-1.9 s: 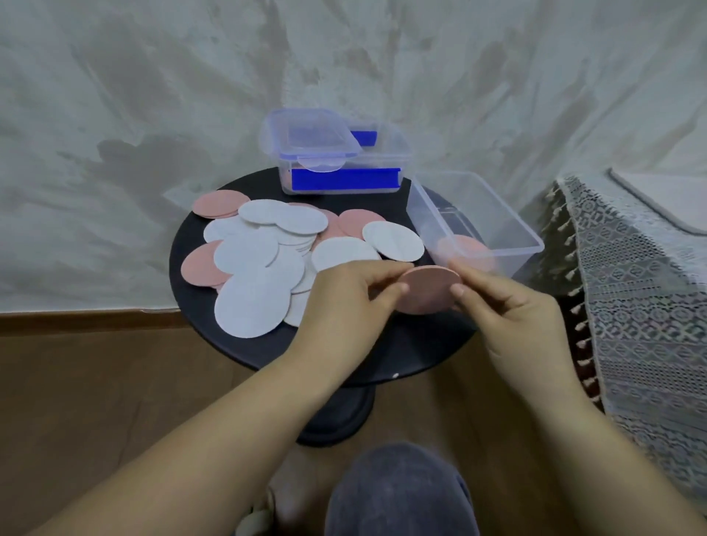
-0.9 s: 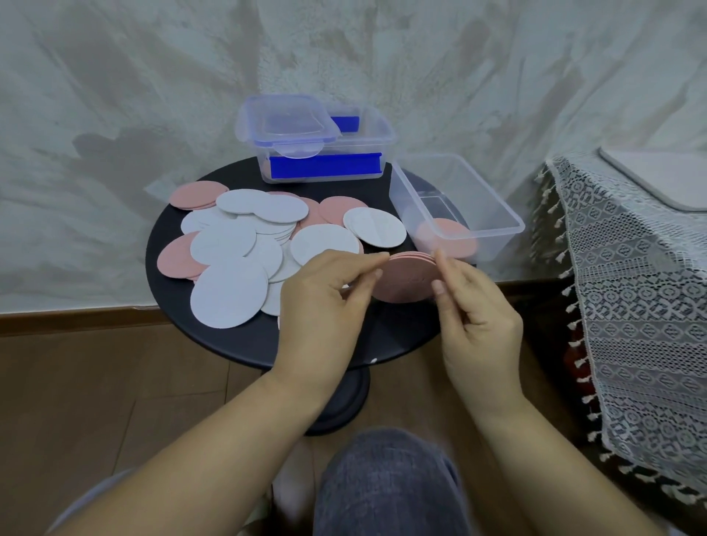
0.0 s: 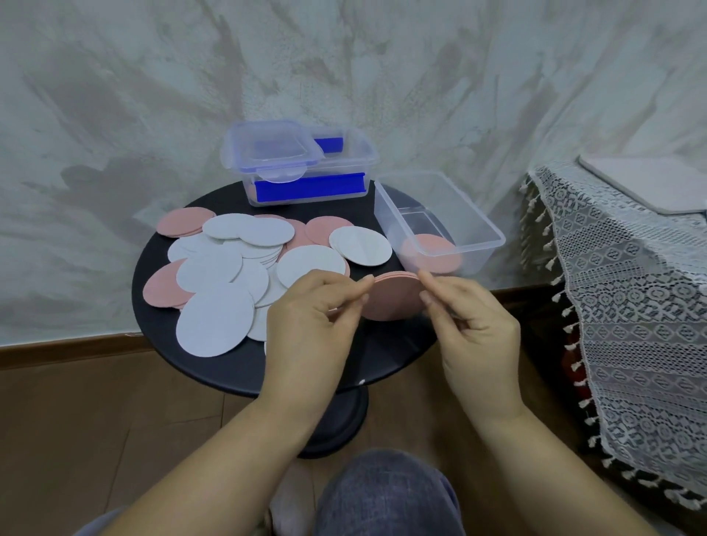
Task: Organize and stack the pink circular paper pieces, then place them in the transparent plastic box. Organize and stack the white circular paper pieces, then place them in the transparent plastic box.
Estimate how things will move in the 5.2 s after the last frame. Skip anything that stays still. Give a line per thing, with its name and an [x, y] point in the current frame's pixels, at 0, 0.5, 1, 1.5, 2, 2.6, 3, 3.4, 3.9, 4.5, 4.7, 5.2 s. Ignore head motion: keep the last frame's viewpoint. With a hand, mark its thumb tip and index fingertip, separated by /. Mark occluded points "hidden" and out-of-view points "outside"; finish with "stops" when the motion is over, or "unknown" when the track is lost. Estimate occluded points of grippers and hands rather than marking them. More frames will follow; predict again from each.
stack of pink paper circles: [392, 296] [469, 203] [428, 231] [430, 253] stops
stack of white paper circles: [310, 265] [310, 265] [310, 265] [310, 265] [310, 265] [310, 265] [308, 269] [309, 261] [296, 226] [275, 270] [277, 269] [310, 271]
left hand: [362, 293]/[378, 269] [417, 230]/[422, 213] [425, 250]/[418, 249] [423, 252]/[417, 249] [427, 252]/[421, 249] [302, 275]/[306, 266] [283, 302]/[293, 279] [283, 284]/[287, 254] [274, 227]/[277, 224] [250, 271]/[253, 237] [257, 265]/[249, 232] [279, 263]/[287, 253]
right hand: [428, 292]/[427, 260] [494, 186]/[483, 160] [436, 208]/[419, 205] [430, 213]/[407, 227] [435, 226]/[412, 240] [338, 277]/[311, 268] [314, 289]/[315, 248] [332, 278]/[327, 227] [333, 245]/[323, 222] [364, 226]/[359, 214] [372, 220]/[374, 215] [324, 244]/[333, 242]

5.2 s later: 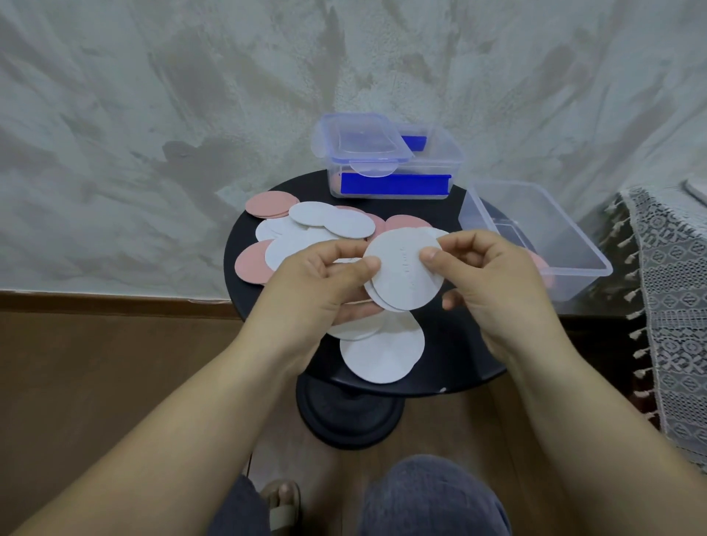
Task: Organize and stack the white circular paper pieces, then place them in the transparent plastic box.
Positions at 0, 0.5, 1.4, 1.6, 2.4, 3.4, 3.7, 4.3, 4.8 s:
stack of white paper circles: [403, 270] [301, 275] [329, 277] [384, 277] [350, 271] [458, 305] [458, 311] stops
left hand: [378, 258]/[386, 249] [273, 263]/[281, 249] [303, 268]/[312, 256] [350, 273]/[362, 261] [335, 264]/[336, 255] [427, 293]/[443, 268] [433, 298]/[439, 270] [423, 295]/[430, 283] [424, 304]/[432, 294]
right hand: [422, 245]/[433, 244] [393, 309]/[401, 314] [432, 259]/[436, 255] [416, 270]/[426, 270] [418, 377]/[412, 306] [478, 303]/[479, 256] [488, 304]/[493, 265] [491, 305]/[499, 275] [492, 312]/[494, 295]

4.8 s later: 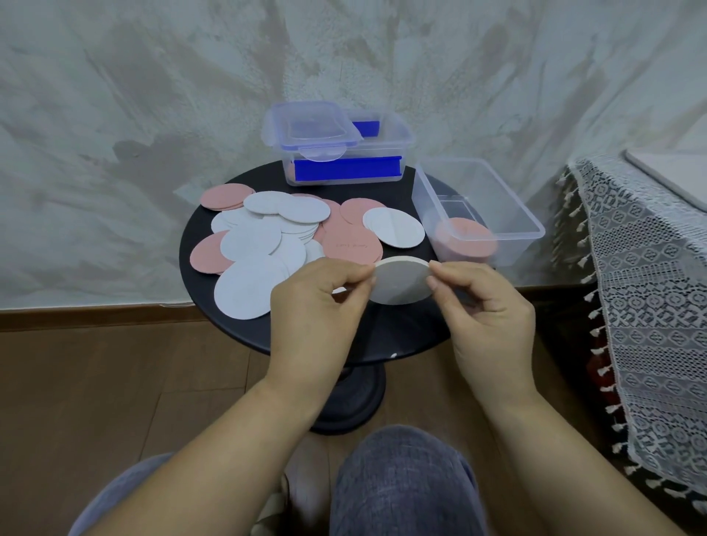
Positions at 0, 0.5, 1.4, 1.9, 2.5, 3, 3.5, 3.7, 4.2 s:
stack of white paper circles: [400, 281] [482, 204] [472, 234] stops
stack of white paper circles: hidden hidden hidden hidden [317, 309] [320, 305] [320, 273] [271, 265] [227, 278]
left hand: [369, 276]/[375, 266] [444, 185]/[452, 176] [467, 240]/[465, 235] [466, 240]/[467, 231] [349, 236]/[354, 237] [294, 319]/[294, 304] [292, 261]/[288, 243] [256, 263]/[263, 258] [214, 269]/[218, 261]
right hand: [433, 279]/[432, 261] [510, 185]/[504, 163] [480, 205]/[465, 206] [482, 199]/[455, 212] [391, 209]/[369, 204] [320, 326]/[322, 287] [344, 267]/[343, 254] [341, 257]/[331, 259] [330, 314]/[327, 273]

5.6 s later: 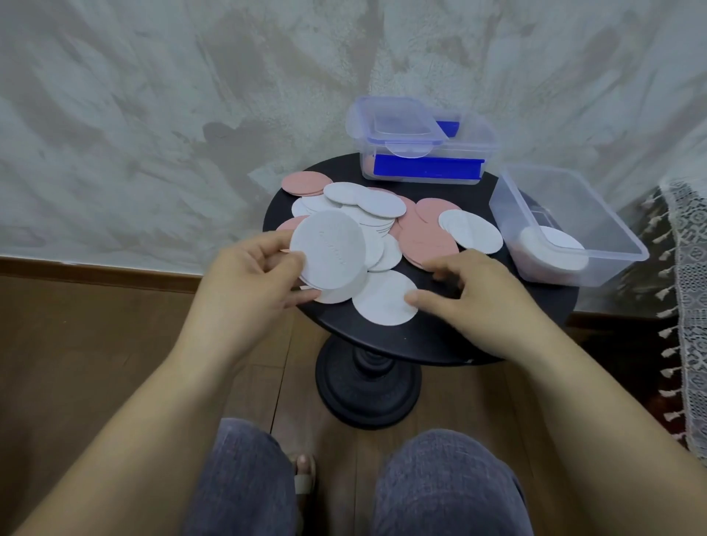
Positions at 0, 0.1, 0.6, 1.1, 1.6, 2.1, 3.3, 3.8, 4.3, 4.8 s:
stack of white paper circles: [327, 250] [322, 251] [320, 254] [396, 279] [427, 283] [450, 277] [456, 283] [611, 201] [562, 241] [557, 245]
left hand: [301, 250]/[326, 236] [296, 250]/[319, 236] [294, 256]/[319, 240] [356, 277]/[380, 268] [403, 276]/[436, 262] [419, 272]/[426, 247] [417, 275]/[430, 260] [562, 236]/[562, 228] [563, 254]/[560, 247] [560, 253]/[556, 244]
right hand: [403, 291]/[415, 264] [380, 310]/[405, 263] [433, 286]/[435, 261] [437, 285]/[437, 249] [442, 274]/[445, 230] [471, 273]/[473, 240] [482, 284]/[491, 249] [639, 186]/[627, 172] [573, 223]/[560, 218] [586, 214]/[558, 212]

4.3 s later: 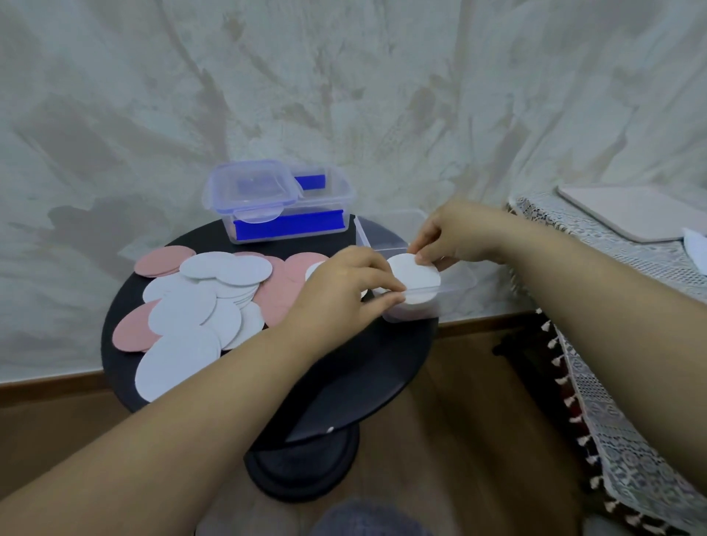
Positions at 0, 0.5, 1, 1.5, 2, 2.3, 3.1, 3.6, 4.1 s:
stack of white paper circles: [173, 368] [173, 368] [173, 368] [179, 365] [173, 375] [190, 359] [199, 358] [212, 371] [238, 347]
left hand: [402, 296]/[402, 288] [401, 295]/[397, 287] [341, 264]/[352, 247] [175, 368]/[156, 330] [172, 373]/[145, 351] [163, 343]/[140, 352] [173, 362]/[170, 357] [187, 377]/[191, 354] [194, 359]/[195, 345]
right hand: [418, 260]/[409, 255] [428, 249]/[407, 251] [388, 221]/[375, 214] [218, 353]/[237, 328] [210, 369]/[219, 344] [237, 341]/[234, 329] [316, 310]/[316, 311] [310, 318]/[311, 321] [285, 324]/[290, 329]

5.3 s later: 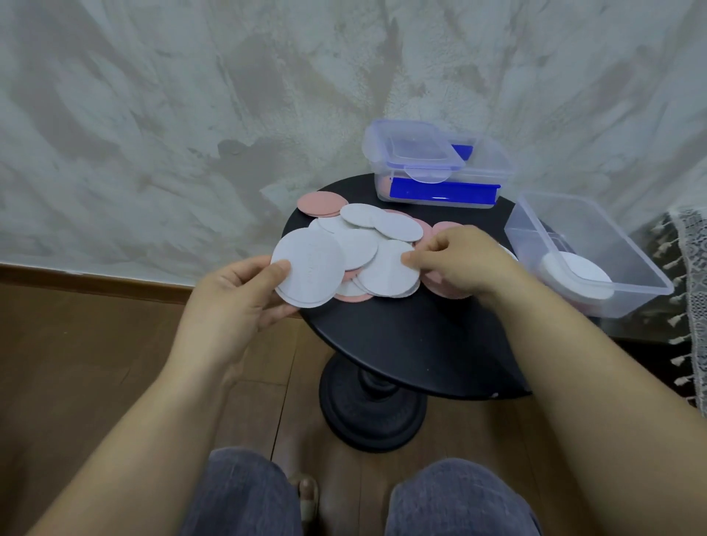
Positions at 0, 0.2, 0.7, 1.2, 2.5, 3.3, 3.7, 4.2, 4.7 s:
stack of white paper circles: [308, 267] [322, 271] [412, 297] [432, 299] [444, 310] [468, 312] [668, 253] [614, 259] [599, 274]
left hand: [286, 259]/[296, 258] [300, 261]/[309, 260] [370, 286]/[387, 281] [404, 301]/[425, 289] [405, 310]/[402, 285] [425, 311]/[432, 285] [578, 264]/[579, 232] [582, 284]/[586, 277] [581, 284]/[584, 275]
right hand: [401, 255]/[419, 271] [453, 251]/[453, 254] [453, 294]/[458, 260] [451, 284]/[459, 261] [474, 301]/[480, 270] [492, 304]/[494, 288] [689, 243]/[690, 231] [623, 239]/[611, 233] [605, 248]/[577, 237]

